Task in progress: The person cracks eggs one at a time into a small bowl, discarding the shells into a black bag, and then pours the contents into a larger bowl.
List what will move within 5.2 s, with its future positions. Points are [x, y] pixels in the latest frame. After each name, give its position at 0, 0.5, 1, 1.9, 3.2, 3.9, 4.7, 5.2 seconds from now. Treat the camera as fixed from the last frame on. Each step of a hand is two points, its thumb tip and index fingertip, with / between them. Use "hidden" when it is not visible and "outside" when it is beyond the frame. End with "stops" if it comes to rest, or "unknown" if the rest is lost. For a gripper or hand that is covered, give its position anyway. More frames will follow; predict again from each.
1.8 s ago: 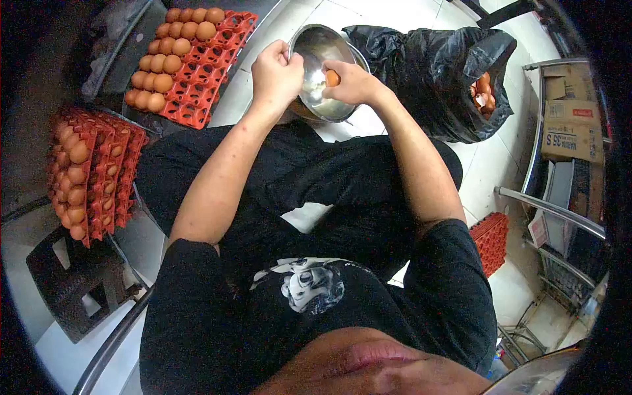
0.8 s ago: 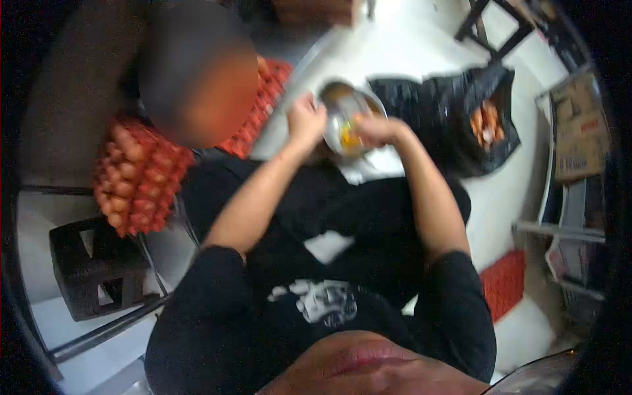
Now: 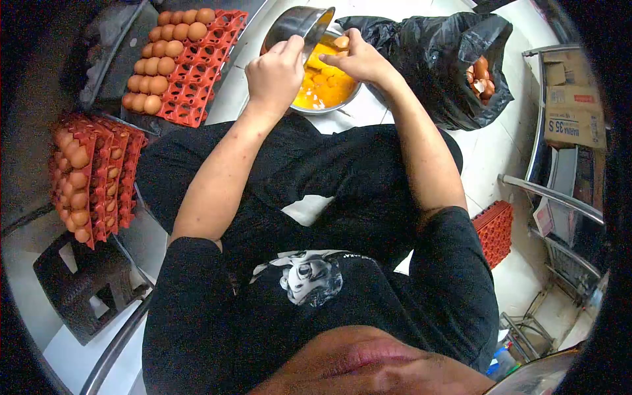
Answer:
small steel bowl: [299, 33] [299, 52] [297, 63] [281, 42] [299, 34] [303, 53] [284, 54] [291, 45]
brown egg: [341, 42] [538, 62] hidden hidden hidden hidden hidden hidden
brown egg: [196, 32] [196, 32] [196, 32] [339, 20] [337, 55] [485, 54] hidden hidden
brown egg: [205, 16] [205, 16] [205, 16] [205, 16] [205, 16] [205, 16] outside [333, 57]
left hand: [297, 50]/[295, 51] [267, 49]/[265, 52] [282, 48]/[279, 50] [257, 26]/[251, 34] [292, 46]/[285, 46] [284, 45]/[277, 33] [271, 41]/[267, 36] [265, 34]/[260, 40]
right hand: [323, 57]/[344, 41] [530, 41]/[536, 58] [228, 7]/outside [323, 27]/[324, 12] [319, 67]/[333, 58] [478, 27]/[496, 40] outside [320, 57]/[325, 44]

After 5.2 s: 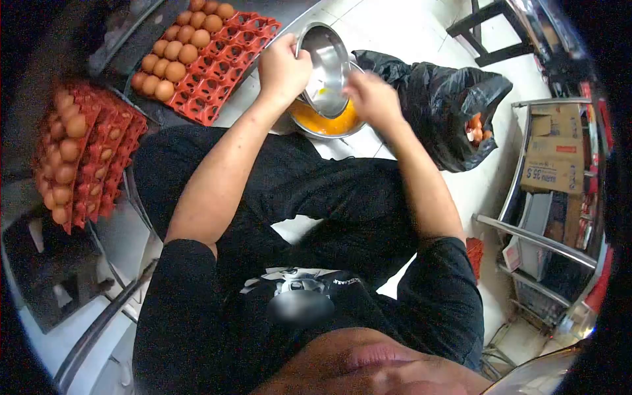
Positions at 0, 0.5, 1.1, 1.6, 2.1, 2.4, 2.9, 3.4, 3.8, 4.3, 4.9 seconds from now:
small steel bowl: [323, 69] [335, 74] [335, 84] [328, 53] [334, 73] [334, 77] [324, 90] [290, 89] [319, 72] [325, 70] [330, 74]
brown egg: [354, 89] [335, 92] [341, 95] [347, 91] [412, 67] [498, 110] hidden hidden hidden hidden hidden
brown egg: [225, 11] [225, 11] [225, 11] [225, 11] [225, 11] [225, 11] [225, 11] [215, 8] outside [364, 72] [344, 95]
left hand: [302, 51]/[296, 56] [312, 60]/[307, 64] [316, 67]/[311, 69] [325, 67]/[322, 65] [312, 62]/[310, 62] [313, 66]/[308, 66] [317, 63]/[311, 59] [333, 81]/[319, 58] [310, 56]/[306, 55] [301, 52]/[296, 55] [307, 53]/[303, 56]
right hand: [343, 86]/[349, 75] [329, 95]/[333, 84] [334, 103]/[337, 90] [336, 99]/[342, 93] [397, 62]/[415, 62] [505, 99]/[505, 107] [239, 33]/[254, 8] [210, 24]/[217, 5] outside [351, 78]/[358, 67] [338, 99]/[343, 91]

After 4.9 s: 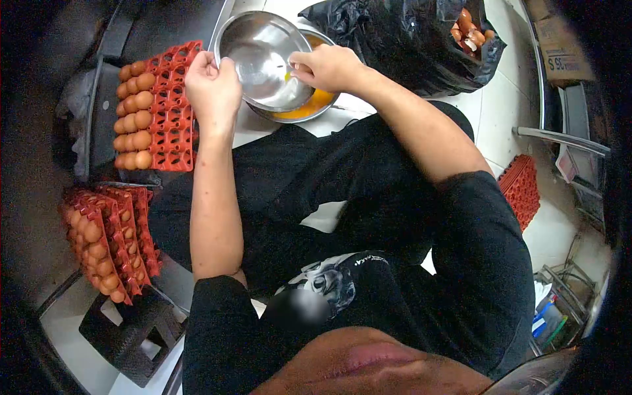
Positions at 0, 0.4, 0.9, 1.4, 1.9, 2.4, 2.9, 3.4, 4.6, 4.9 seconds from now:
small steel bowl: [264, 61] [276, 65] [283, 69] [278, 70] [260, 45] [260, 59] [260, 61] [267, 74] [242, 67] [247, 71]
brown egg: [301, 67] [283, 75] [286, 79] [292, 58] [295, 49] [300, 42] [481, 8] hidden hidden hidden
brown egg: [143, 160] [143, 160] [143, 160] [143, 160] [143, 160] [143, 160] [143, 160] [143, 160] [211, 4] [303, 68]
left hand: [227, 58]/[225, 63] [240, 62]/[240, 65] [247, 62]/[248, 64] [245, 64]/[244, 68] [259, 65]/[256, 68] [226, 67]/[228, 73] [228, 67]/[228, 70] [242, 61]/[237, 63] [211, 57]/[209, 58] [212, 64]/[210, 69]
right hand: [296, 75]/[298, 64] [284, 80]/[288, 75] [289, 87]/[292, 81] [291, 80]/[293, 62] [287, 67]/[287, 47] [276, 50]/[298, 31] outside [146, 103]/[158, 69] outside/[198, 2] [298, 79]/[295, 66]

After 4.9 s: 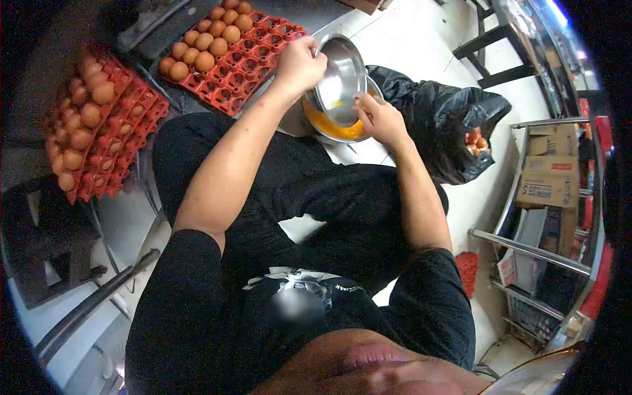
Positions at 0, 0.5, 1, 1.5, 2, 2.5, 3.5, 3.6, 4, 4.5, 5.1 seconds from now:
small steel bowl: [339, 79] [352, 93] [354, 100] [352, 100] [352, 100] [351, 100] [351, 95] [355, 91] [355, 86] [358, 71] [350, 77]
brown egg: [363, 105] [354, 102] [358, 105] [361, 107] [362, 103] [363, 101] [371, 101] [379, 96] [388, 94] [390, 94] [376, 94]
left hand: [321, 55]/[316, 57] [335, 73]/[330, 74] [337, 77]/[331, 81] [336, 78]/[332, 80] [338, 78]/[328, 82] [335, 77]/[328, 80] [340, 73]/[334, 76] [343, 70]/[338, 73] [340, 64]/[337, 69] [343, 75]/[340, 76] [330, 67]/[327, 72]
right hand: [358, 109]/[359, 100] [346, 105]/[353, 101] [348, 110]/[351, 91] [350, 105]/[347, 99] [349, 108]/[352, 97] [348, 109]/[352, 91] [358, 109]/[365, 89] [362, 100]/[375, 85] [370, 94]/[384, 90] [379, 90]/[390, 85] [362, 94]/[380, 87]

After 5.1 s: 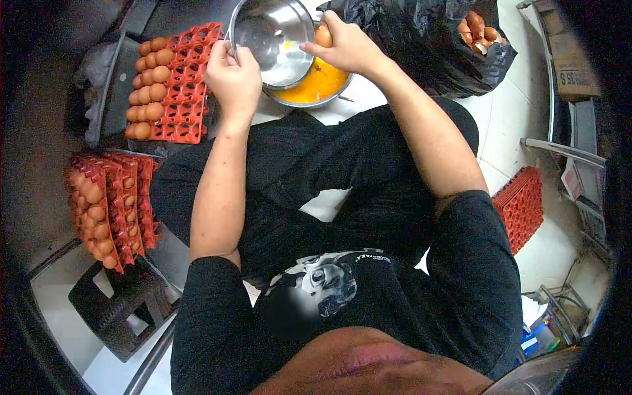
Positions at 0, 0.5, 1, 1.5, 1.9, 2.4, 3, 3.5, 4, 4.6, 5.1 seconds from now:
small steel bowl: [272, 41] [276, 45] [277, 44] [249, 42] [252, 39] [264, 48] [290, 48] [293, 56] [288, 59] [272, 27] [274, 44]
brown egg: [324, 36] [521, 5] hidden hidden hidden hidden hidden hidden hidden hidden hidden
brown egg: [154, 111] [154, 111] [154, 111] [154, 111] [148, 124] outside [307, 49] [313, 58] [318, 57] [316, 33] outside
left hand: [243, 47]/[244, 54] [244, 50]/[243, 56] [250, 41]/[247, 39] [258, 47]/[246, 39] [251, 47]/[247, 41] [239, 35]/[236, 31] [255, 40]/[254, 44] [265, 46]/[262, 50] [263, 46]/[258, 52] [270, 45]/[269, 46] [240, 48]/[242, 49]
right hand: [303, 47]/[323, 26] outside/[505, 1] outside [153, 123]/[148, 102] [139, 127]/[136, 97] outside [302, 52]/[300, 39] [308, 71]/[300, 50] [303, 61]/[312, 59] [299, 48]/[313, 29] outside

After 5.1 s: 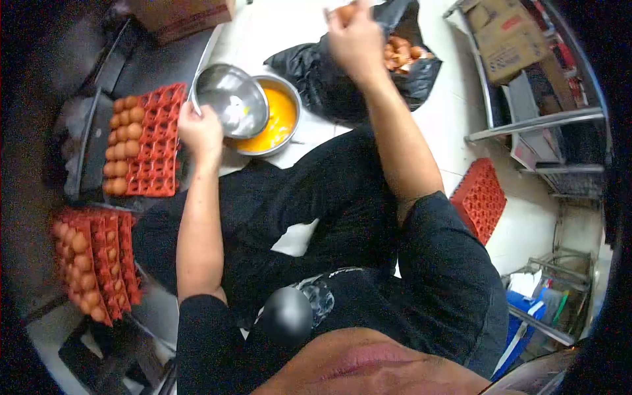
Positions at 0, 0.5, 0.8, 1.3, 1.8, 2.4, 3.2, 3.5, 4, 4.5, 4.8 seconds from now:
small steel bowl: [230, 101] [230, 101] [227, 103] [237, 100] [230, 102] [212, 96] [225, 97] [235, 99] [244, 103] stops
brown egg: [132, 148] [132, 148] [132, 148] [132, 148] [129, 152] [125, 157] [254, 49] [258, 92] [260, 112] [260, 103] [263, 92]
left hand: [204, 106]/[205, 107] [207, 106]/[205, 111] [202, 108]/[202, 113] [211, 104]/[211, 109] [213, 101]/[211, 104] [215, 100]/[208, 95] [200, 97]/[199, 104] [205, 104]/[204, 108] [219, 103]/[216, 108] stops
right hand: [328, 12]/[352, 11] outside/[407, 1] outside [424, 23]/[426, 13] [294, 4]/outside [129, 161]/[124, 142] [248, 54]/[245, 41] [253, 99]/[252, 87] [258, 119]/[261, 111] [257, 119]/[256, 104] [253, 106]/[263, 98]

